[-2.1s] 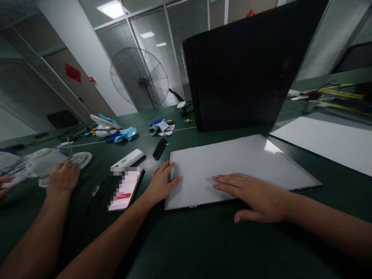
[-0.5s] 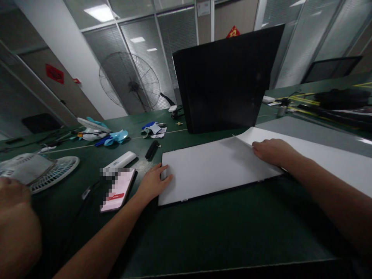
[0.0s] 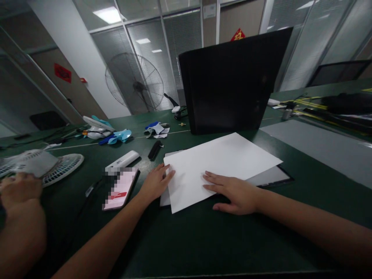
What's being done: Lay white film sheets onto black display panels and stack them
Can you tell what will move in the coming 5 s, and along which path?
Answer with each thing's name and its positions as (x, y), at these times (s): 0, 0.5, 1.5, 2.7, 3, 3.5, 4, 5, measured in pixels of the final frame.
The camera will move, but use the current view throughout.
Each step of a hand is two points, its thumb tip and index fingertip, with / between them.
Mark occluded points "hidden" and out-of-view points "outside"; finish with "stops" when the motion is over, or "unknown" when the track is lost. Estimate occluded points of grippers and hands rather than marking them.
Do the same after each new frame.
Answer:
glossy translucent film sheet: (325, 146) (325, 146) (325, 146) outside outside (220, 168) stops
right hand: (215, 211)/(203, 187) (228, 164)/(222, 157) (285, 144)/(298, 144) (293, 146)/(299, 145) (325, 117)/(336, 112) (218, 188)/(209, 173) (218, 189)/(209, 173) (259, 143)/(256, 140)

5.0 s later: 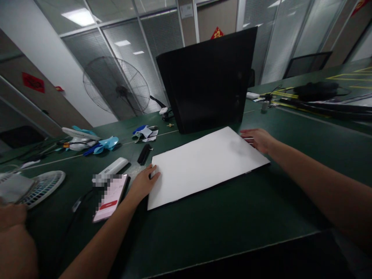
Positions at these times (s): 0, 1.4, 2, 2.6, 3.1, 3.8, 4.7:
black display panel: (205, 166) (204, 161) (203, 161) (216, 180) (249, 164) (284, 147) hidden
opaque white sheet: (205, 164) (202, 158) (198, 159) (200, 178) (244, 157) (283, 138) (281, 130)
glossy translucent film sheet: (205, 164) (203, 158) (200, 159) (208, 176) (249, 156) (287, 136) hidden
glossy translucent film sheet: hidden hidden hidden hidden hidden (228, 146) (264, 151)
left hand: (158, 173)/(156, 167) (173, 189)/(181, 183) (173, 186)/(175, 185) (182, 210)/(186, 208) (161, 190)/(164, 178) (167, 177)/(171, 170) (168, 177)/(172, 173)
right hand: (241, 135)/(239, 132) (247, 144)/(240, 136) (242, 134)/(242, 137) (211, 203)/(201, 202) unknown

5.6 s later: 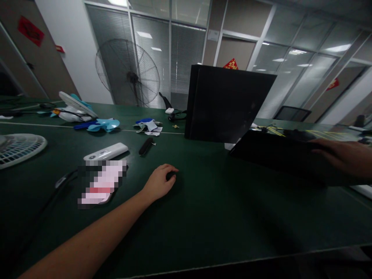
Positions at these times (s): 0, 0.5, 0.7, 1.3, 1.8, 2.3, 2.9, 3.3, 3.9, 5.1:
black display panel: hidden (274, 157) (272, 158) (232, 208) (200, 190) (196, 188) (189, 197) (198, 185) stops
left hand: (175, 176)/(178, 172) (173, 175)/(178, 173) (173, 175)/(178, 172) (169, 163)/(173, 165) (161, 170)/(160, 160) (163, 172)/(157, 164) (161, 171)/(158, 160) (163, 173)/(157, 165) (164, 169)/(157, 168) (194, 245)/(206, 203)

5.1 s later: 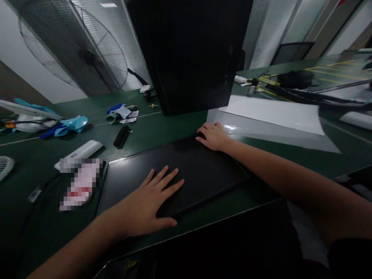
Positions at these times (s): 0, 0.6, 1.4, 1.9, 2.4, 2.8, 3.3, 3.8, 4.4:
left hand: (172, 221)/(182, 180) (164, 191)/(172, 172) (201, 185)/(203, 162) (218, 170)/(214, 165) (215, 131)/(214, 130) (221, 129)/(216, 127) (221, 127)/(214, 127) (218, 123)/(214, 129) (223, 141)/(213, 131)
right hand: (197, 137)/(198, 133) (210, 130)/(210, 128) (229, 152)/(219, 139) (229, 147)/(229, 146) (231, 139)/(230, 140) (230, 136)/(229, 138) (229, 135)/(228, 137) (229, 134)/(228, 137) (224, 135)/(222, 132)

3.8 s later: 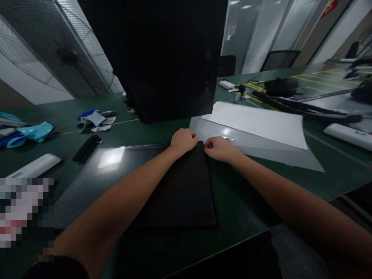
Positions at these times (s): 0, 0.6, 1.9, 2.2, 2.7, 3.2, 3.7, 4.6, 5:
glossy translucent film sheet: (255, 143) (255, 143) (255, 143) (255, 143) (255, 143) (255, 143) (255, 143) (204, 133) (143, 185)
matte frosted film sheet: hidden hidden (238, 123) (218, 136) (163, 175) (148, 177) stops
left hand: (195, 136)/(192, 142) (198, 158)/(190, 145) (187, 212)/(193, 190) (196, 204)/(196, 193) (139, 219)/(149, 190) (105, 209)/(118, 187) (103, 209)/(117, 187) (94, 180)/(100, 166) (97, 188)/(97, 164)
right hand: (207, 149)/(206, 151) (201, 149)/(200, 145) (230, 121)/(238, 122) (197, 145)/(203, 136) (172, 188)/(162, 178) unknown

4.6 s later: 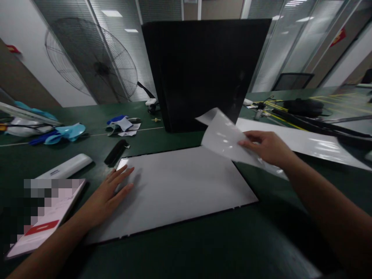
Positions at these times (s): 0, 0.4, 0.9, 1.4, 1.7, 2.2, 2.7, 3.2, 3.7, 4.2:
glossy translucent film sheet: (302, 144) (302, 144) (302, 144) (302, 144) (302, 144) (299, 149) (223, 172) (178, 193) (183, 190) (178, 191)
glossy translucent film sheet: (241, 147) (189, 196) (173, 188) (172, 187) (172, 187) (172, 187) (172, 187) hidden hidden hidden
left hand: (130, 185)/(132, 170) (132, 194)/(131, 168) (121, 180)/(125, 169) (124, 182)/(124, 170) (120, 180)/(125, 170) (119, 181)/(124, 170) (121, 180)/(125, 171) (105, 179)/(123, 172) (111, 181)/(122, 169) (124, 183)/(123, 167)
right hand: (237, 141)/(238, 138) (192, 204)/(185, 177) (203, 188)/(198, 163) (241, 144)/(242, 134) (250, 144)/(257, 139) (265, 143)/(266, 146) (204, 198)/(202, 190) (191, 264)/(175, 209) (191, 243)/(176, 199) (203, 206)/(188, 185)

